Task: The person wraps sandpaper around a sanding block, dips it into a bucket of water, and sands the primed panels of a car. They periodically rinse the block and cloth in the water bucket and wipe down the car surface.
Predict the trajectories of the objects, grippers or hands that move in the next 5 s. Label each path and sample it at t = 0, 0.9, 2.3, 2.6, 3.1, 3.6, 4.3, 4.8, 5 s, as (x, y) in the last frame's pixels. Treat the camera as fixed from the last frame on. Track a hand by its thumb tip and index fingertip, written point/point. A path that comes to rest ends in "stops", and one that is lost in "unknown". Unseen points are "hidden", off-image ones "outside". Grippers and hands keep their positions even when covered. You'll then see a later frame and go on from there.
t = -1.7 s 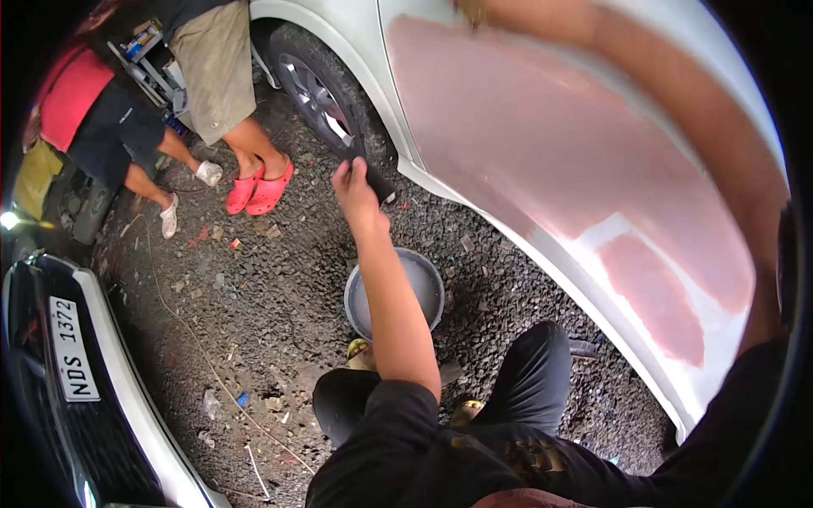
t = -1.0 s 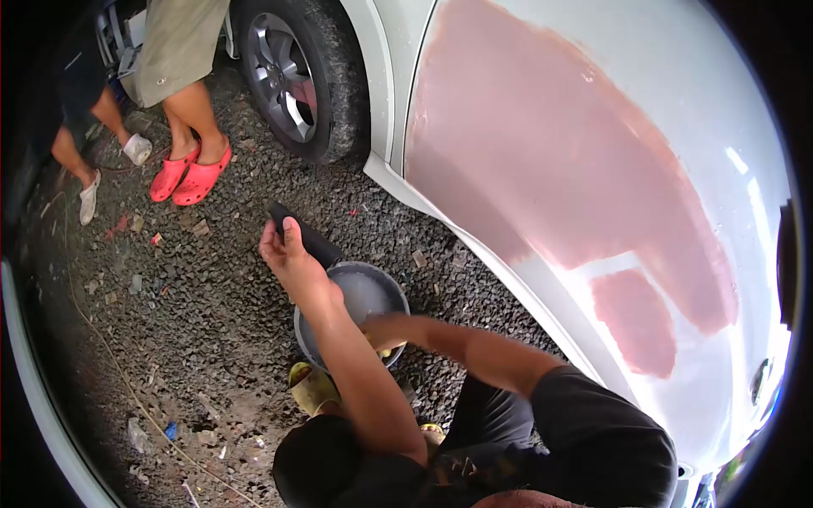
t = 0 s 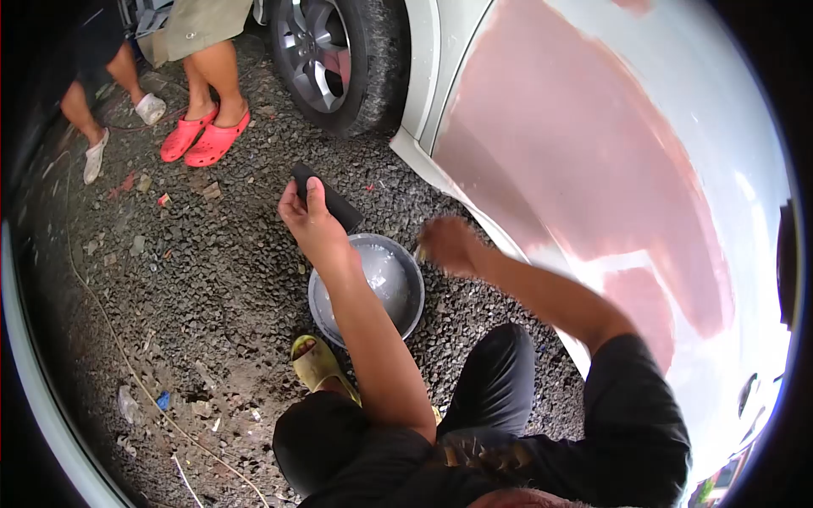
sanding block wrapped in black sandpaper: (327, 198) (444, 226) (468, 322) (475, 334) (486, 329) (481, 320) (488, 328) (489, 328) hidden
yellow and gray cloth: (422, 253) (355, 298) stops
left hand: (313, 177)/(297, 181) (461, 229)/(424, 214) (488, 29)/(472, 27) (486, 47)/(451, 42) (577, 132)/(528, 108) (493, 54)/(466, 52) (548, 90)/(536, 76) unknown
right hand: (429, 250)/(424, 250) (457, 268)/(473, 235) (473, 335)/(470, 317) (478, 346)/(476, 328) (490, 344)/(485, 323) (486, 335)/(481, 315) (492, 342)/(487, 325) stops

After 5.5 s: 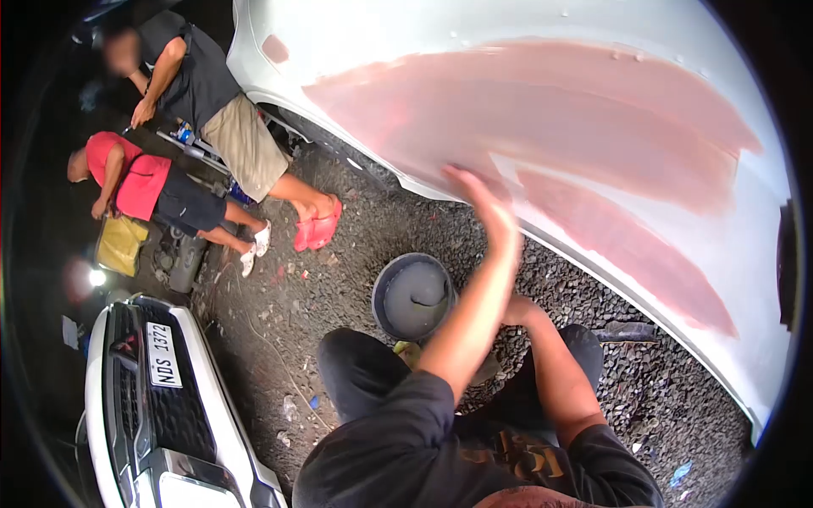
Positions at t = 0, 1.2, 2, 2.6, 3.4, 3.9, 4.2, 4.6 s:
sanding block wrapped in black sandpaper: hidden (429, 269) (384, 277) (379, 286) (378, 266) (395, 250) (407, 249) (413, 245)
left hand: (453, 168)/(442, 158) (411, 264)/(413, 263) (369, 284)/(394, 277) (370, 283)/(392, 286) (379, 267)/(395, 273) (433, 310)/(444, 296) (423, 304)/(434, 302) (405, 287)/(413, 292)
right hand: (486, 308)/(488, 294) (434, 268)/(430, 266) (375, 295)/(377, 281) (369, 301)/(373, 288) (366, 287)/(376, 266) (386, 259)/(401, 258) (398, 259)/(413, 258) (405, 252)/(420, 249)

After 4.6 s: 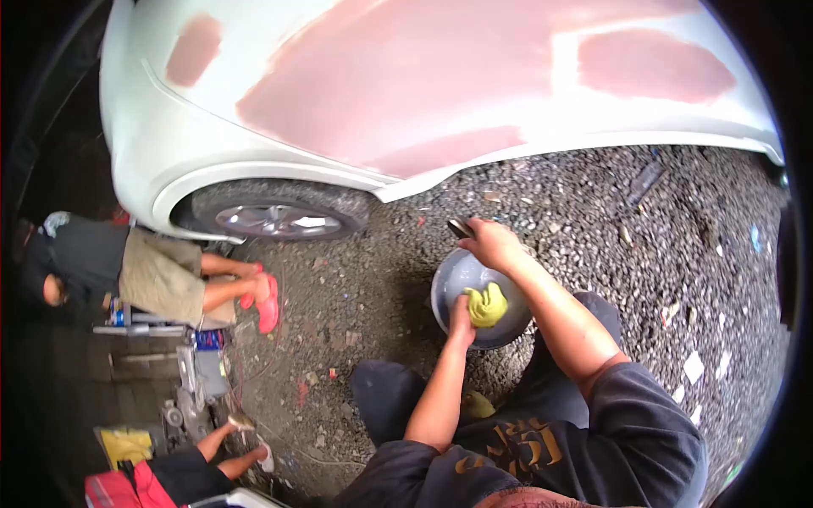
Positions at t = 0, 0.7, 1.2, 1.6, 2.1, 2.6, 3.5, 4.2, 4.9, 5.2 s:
sanding block wrapped in black sandpaper: (462, 231) (447, 231) (445, 229) (441, 238) (489, 289) (493, 276) (485, 270) (485, 284) (510, 131) (472, 96)
yellow and gray cloth: (485, 305) (510, 324) (498, 317) (495, 314) (493, 317) (493, 313) (499, 335) outside hidden hidden
left hand: (464, 294)/(474, 293) (520, 335)/(504, 323) (504, 318)/(492, 315) (500, 314)/(492, 308) (497, 313)/(491, 312) (501, 309)/(490, 308) (512, 328)/(508, 317) unknown
right hand: (462, 244)/(471, 231) (445, 241)/(450, 221) (444, 238)/(448, 219) (438, 244)/(443, 228) (478, 301)/(487, 288) (494, 289)/(489, 271) (477, 279)/(483, 264) (469, 291)/(475, 284) (503, 120)/(533, 126) (460, 87)/(500, 100)

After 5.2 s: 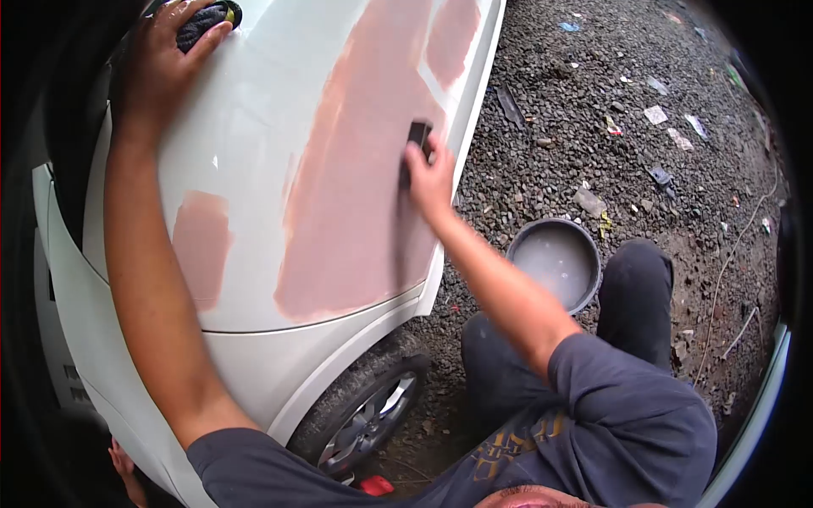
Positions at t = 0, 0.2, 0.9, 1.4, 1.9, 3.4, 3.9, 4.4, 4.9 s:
sanding block wrapped in black sandpaper: (417, 152) (399, 200) (393, 169) (391, 147) (407, 64) (416, 21) (404, 61) (389, 114) (390, 133)
left hand: (217, 27)/(208, 0) (216, 24)/(209, 2) (218, 24)/(208, 14) (230, 19)/outside (215, 28)/(215, 1) (207, 24)/(196, 18) (185, 72)/(176, 72) (232, 2)/(220, 5) unknown
right hand: (407, 152)/(429, 140) (393, 195)/(413, 172) (392, 150)/(413, 134) (386, 147)/(405, 118) (395, 70)/(414, 55) (411, 4)/outside outside (385, 102)/(400, 75) unknown

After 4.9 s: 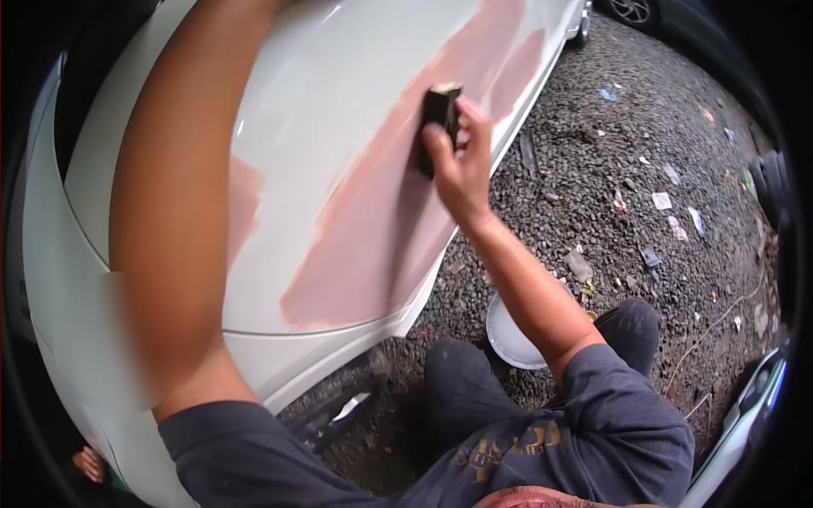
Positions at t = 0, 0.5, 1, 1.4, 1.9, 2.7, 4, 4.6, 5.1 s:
sanding block wrapped in black sandpaper: (440, 158) (436, 180) (447, 162) (444, 159) (468, 146) (472, 156) (449, 189) (436, 208) (459, 184)

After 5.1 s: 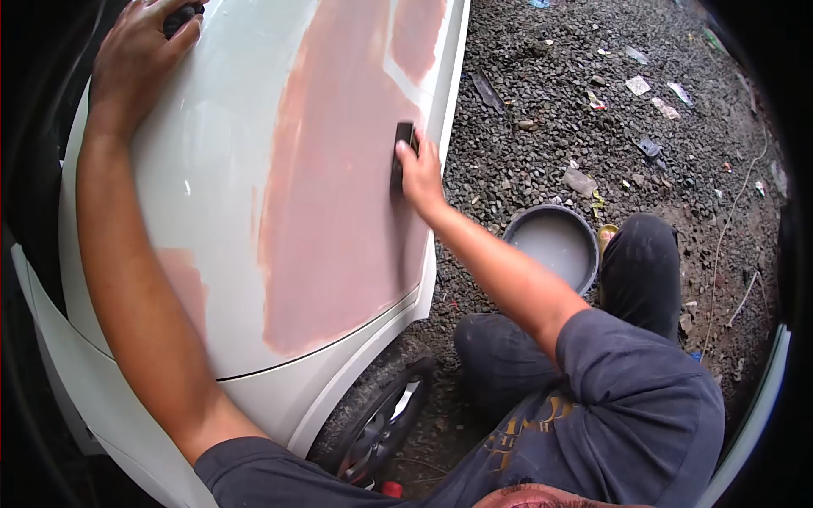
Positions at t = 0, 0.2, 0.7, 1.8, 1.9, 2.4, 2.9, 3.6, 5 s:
sanding block wrapped in black sandpaper: (404, 155) (389, 212) (386, 212) (385, 193) (381, 200) (382, 130) (375, 85) (353, 146) (346, 23)
right hand: (397, 155)/(413, 138) (387, 196)/(404, 173) (381, 199)/(399, 171) (384, 178)/(401, 151) (377, 195)/(394, 162) (376, 133)/(395, 107) (371, 86)/(387, 64) (350, 149)/(365, 107) (335, 26)/(357, 4)

